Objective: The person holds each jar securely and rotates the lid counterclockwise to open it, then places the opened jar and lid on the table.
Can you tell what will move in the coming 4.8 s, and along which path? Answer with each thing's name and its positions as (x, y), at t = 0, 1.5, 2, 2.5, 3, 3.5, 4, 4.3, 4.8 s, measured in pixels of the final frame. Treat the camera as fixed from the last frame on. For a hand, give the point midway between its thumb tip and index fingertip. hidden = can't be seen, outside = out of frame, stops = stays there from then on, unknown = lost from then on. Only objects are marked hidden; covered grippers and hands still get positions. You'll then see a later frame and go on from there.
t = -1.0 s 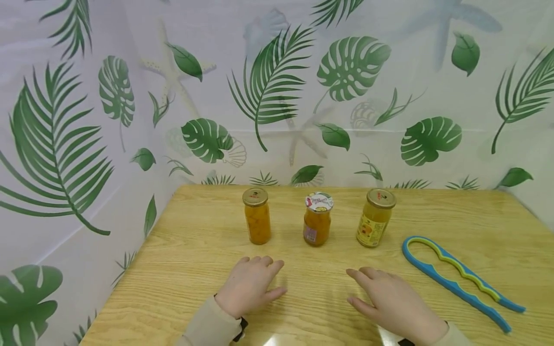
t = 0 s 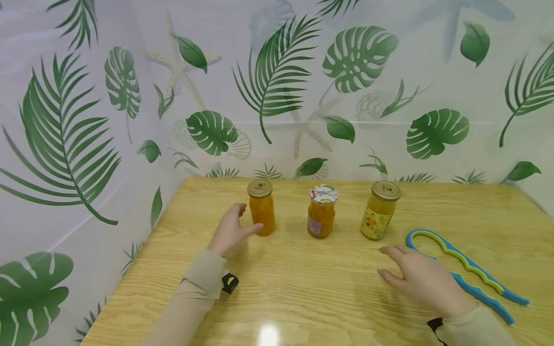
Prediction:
slim glass jar of orange fruit: (262, 211) (262, 211) (263, 217) (266, 228) (277, 238) (287, 249) (288, 253) stops
small gold metal lid: (260, 188) (259, 188) (261, 194) (264, 202) (277, 212) (289, 224) stops
blue and green jar opener: (464, 269) (459, 268) (456, 262) (452, 256) (402, 242) (345, 228) (310, 230) (304, 231) (301, 229)
left hand: (265, 211) (278, 202) (279, 207) (283, 215) (296, 227) (304, 236) stops
right hand: (379, 254) (459, 272) unknown

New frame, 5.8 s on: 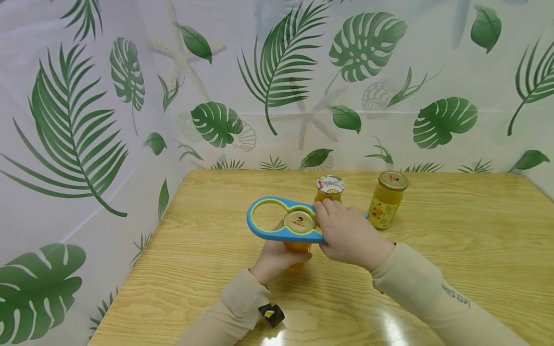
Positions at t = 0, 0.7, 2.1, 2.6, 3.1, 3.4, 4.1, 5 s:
slim glass jar of orange fruit: (298, 247) (306, 258) (324, 289) (326, 294) (325, 292) (324, 288) (316, 263) (276, 212)
small gold metal lid: (299, 222) (307, 234) (329, 267) (332, 271) (332, 270) (331, 264) (336, 230) (329, 236)
blue and green jar opener: (307, 222) (313, 233) (334, 260) (335, 263) (334, 262) (334, 257) (340, 230) (335, 238)
left hand: (312, 231) (323, 243) (341, 278) (343, 283) (341, 280) (340, 277) (331, 258) (292, 206)
right hand: (325, 218) (332, 222) (331, 238) (331, 239) (331, 238) (330, 236) (349, 214) (343, 247)

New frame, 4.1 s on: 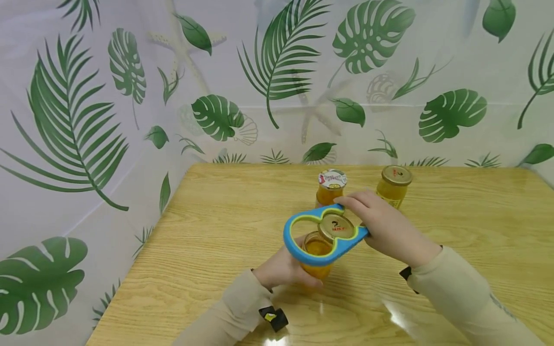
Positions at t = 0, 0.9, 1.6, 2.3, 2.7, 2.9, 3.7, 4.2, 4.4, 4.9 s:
slim glass jar of orange fruit: (317, 259) (277, 207) (273, 193) (271, 195) (271, 195) (271, 191) stops
small gold metal lid: (337, 227) (329, 232) (314, 242) (305, 240) (293, 243) (282, 246) (267, 246) stops
blue and green jar opener: (341, 227) (336, 235) (319, 250) (309, 249) (298, 252) (286, 255) (268, 256) (267, 255) (267, 253) (268, 250)
left hand: (332, 255) (294, 202) (287, 190) (287, 192) (284, 189) (279, 190) (253, 203) stops
right hand: (351, 211) (344, 244) (326, 266) (313, 263) (300, 262) (293, 263) (274, 263) (271, 261) stops

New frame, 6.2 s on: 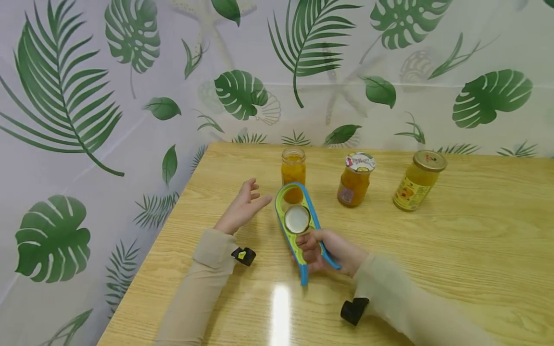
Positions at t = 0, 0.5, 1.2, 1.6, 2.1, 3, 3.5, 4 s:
small gold metal lid: (297, 219) (297, 227) (306, 212) stops
blue and green jar opener: (301, 229) (298, 230) (305, 235) (353, 205) (403, 180) (413, 169) (402, 179) (395, 186)
left hand: (272, 185) (273, 183) (276, 188) (288, 198) (314, 193) (366, 171) (367, 171) (370, 179)
right hand: (309, 238) (303, 239) (314, 245) (352, 222) (391, 198) (422, 194) (416, 197) (416, 203)

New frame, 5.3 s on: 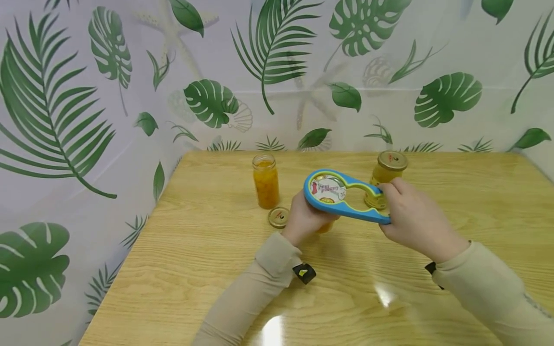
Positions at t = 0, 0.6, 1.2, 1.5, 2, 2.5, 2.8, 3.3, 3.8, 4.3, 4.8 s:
short jam jar with purple label: (324, 219) (322, 220) (327, 227) (331, 233) (337, 238) (336, 225) (331, 214) (330, 192) (332, 188) stops
white patterned lid: (328, 188) (326, 189) (331, 197) (338, 201) (344, 208) (356, 182) (368, 172) (389, 197) (378, 218) (357, 228) (359, 256)
blue and green jar opener: (360, 200) (359, 199) (367, 202) (374, 205) (379, 210) (385, 198) (390, 199) (386, 230) (366, 248) (347, 248) (343, 253)
left hand: (337, 197) (337, 198) (342, 205) (348, 210) (352, 216) (350, 217) (345, 206) (342, 187) (342, 181) stops
right hand: (382, 202) (386, 205) (389, 202) (394, 203) (398, 206) (398, 206) (392, 220) (379, 246) (362, 260) (346, 257) (347, 262)

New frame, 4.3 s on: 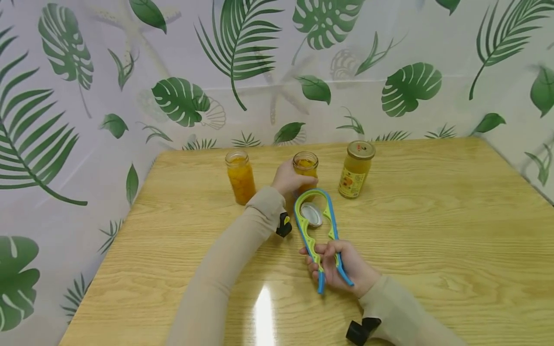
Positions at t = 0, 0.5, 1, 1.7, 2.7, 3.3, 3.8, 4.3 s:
white patterned lid: (311, 215) (309, 241) stops
blue and green jar opener: (320, 237) (316, 242) (318, 241) (322, 232) (380, 181) (394, 176) (401, 175) (403, 173)
left hand: (318, 173) (318, 172) (316, 171) (299, 168) (343, 175) (360, 168) (366, 162) (366, 163)
right hand: (320, 246) (321, 250) (322, 249) (327, 248) (364, 199) (380, 192) (387, 191) (391, 190)

